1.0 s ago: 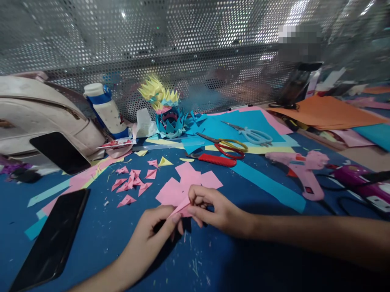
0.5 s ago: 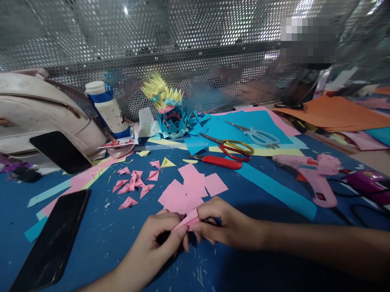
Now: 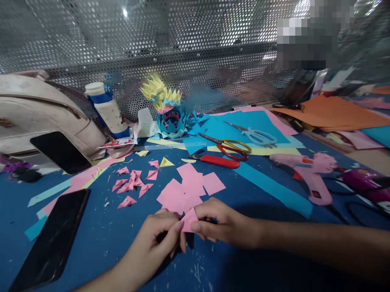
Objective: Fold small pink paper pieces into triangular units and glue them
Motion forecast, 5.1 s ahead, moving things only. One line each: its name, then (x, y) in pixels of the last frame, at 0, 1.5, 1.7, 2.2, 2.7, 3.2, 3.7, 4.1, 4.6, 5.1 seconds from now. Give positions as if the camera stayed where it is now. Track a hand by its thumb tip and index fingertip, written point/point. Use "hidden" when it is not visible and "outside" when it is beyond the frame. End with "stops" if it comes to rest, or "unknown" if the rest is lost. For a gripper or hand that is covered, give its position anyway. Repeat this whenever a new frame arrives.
pink folded paper triangle: (190, 221) (193, 228) (194, 230) (196, 239) (195, 234) (194, 232) (176, 169) hidden hidden hidden
small pink triangular paper unit: (145, 189) (145, 189) (145, 189) (145, 189) (145, 189) (145, 189) (145, 189) (145, 189) (153, 189) (164, 193)
left hand: (185, 219)/(184, 255) (186, 224)/(183, 255) (192, 229)/(186, 252) (196, 234)/(183, 271) (190, 231)/(183, 264) (190, 234)/(183, 266) (186, 240)/(181, 261) (114, 161)/(123, 174) (154, 194)/(153, 181) (159, 201)/(162, 206)
right hand: (187, 227)/(196, 240) (190, 223)/(211, 237) (187, 230)/(197, 244) (193, 238)/(205, 256) (192, 234)/(210, 246) (193, 231)/(210, 245) (179, 163)/(185, 167) (153, 184)/(150, 180) (158, 192)/(160, 189) (170, 194)/(167, 190)

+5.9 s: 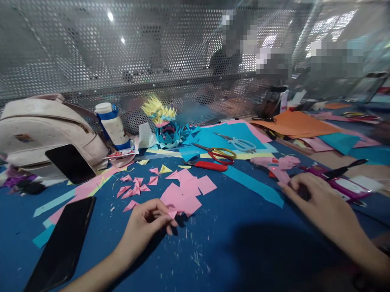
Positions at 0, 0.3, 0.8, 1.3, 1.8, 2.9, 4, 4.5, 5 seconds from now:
small pink triangular paper unit: (172, 212) (169, 210) (169, 202) stops
pink hot glue gun: (277, 167) (278, 167) (219, 179) (203, 177) (202, 179) stops
left hand: (174, 211)/(169, 219) (167, 210)/(166, 216) (162, 201)/(164, 205) stops
right hand: (277, 182)/(291, 189) (269, 176)/(284, 182) (224, 189)/(217, 197) (208, 184)/(219, 198) (208, 184)/(222, 201) (207, 183)/(219, 199) (207, 185)/(222, 201) (207, 185)/(222, 201) (206, 188)/(219, 202)

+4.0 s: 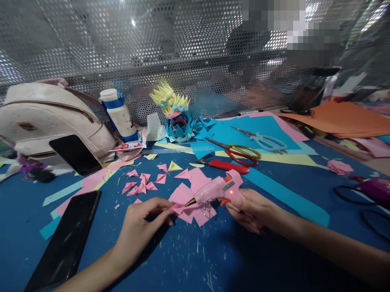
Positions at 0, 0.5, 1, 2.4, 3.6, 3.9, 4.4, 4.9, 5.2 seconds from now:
right hand: (228, 196)/(245, 217) (228, 197)/(245, 217) (227, 200)/(241, 217) (228, 194)/(245, 217) (226, 192)/(245, 216) (228, 194)/(233, 214) (230, 195)/(235, 215) (227, 194)/(240, 215) (228, 196)/(246, 217)

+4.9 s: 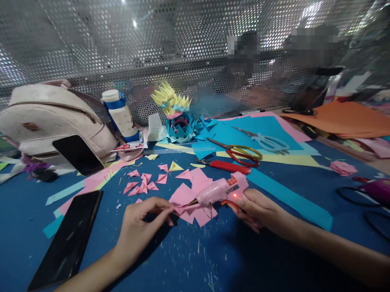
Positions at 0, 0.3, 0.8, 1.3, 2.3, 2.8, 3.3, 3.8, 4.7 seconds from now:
right hand: (228, 195)/(241, 216) (229, 196)/(247, 218) (229, 195)/(249, 219) (228, 194)/(249, 219) (226, 195)/(248, 217) (228, 196)/(249, 219) (227, 196)/(247, 218) (228, 195)/(241, 217) (232, 191)/(235, 220)

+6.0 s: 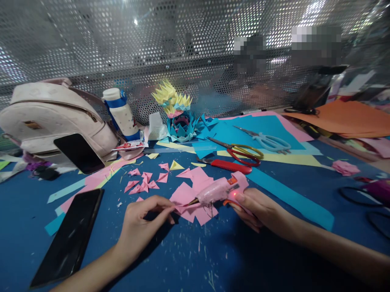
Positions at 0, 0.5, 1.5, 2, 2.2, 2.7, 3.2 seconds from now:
pink hot glue gun: (224, 190) (224, 190) (227, 190) (233, 193) (234, 195) (234, 197) (232, 189)
right hand: (228, 191)/(253, 220) (228, 193)/(252, 221) (232, 195)/(232, 216) (238, 202)/(255, 225) (240, 206)/(252, 223) (241, 205)/(245, 222) (236, 194)/(259, 226)

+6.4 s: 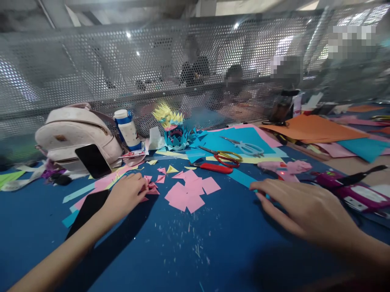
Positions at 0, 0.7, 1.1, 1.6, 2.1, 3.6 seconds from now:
pink paper square: (177, 194) (179, 195) (180, 195) (191, 202) (193, 219) (195, 224)
right hand: (264, 193)/(253, 189) (235, 193)/(228, 195) (225, 194)/(223, 200) (200, 198)/(200, 198) (201, 209)/(197, 210) (205, 208)/(199, 216)

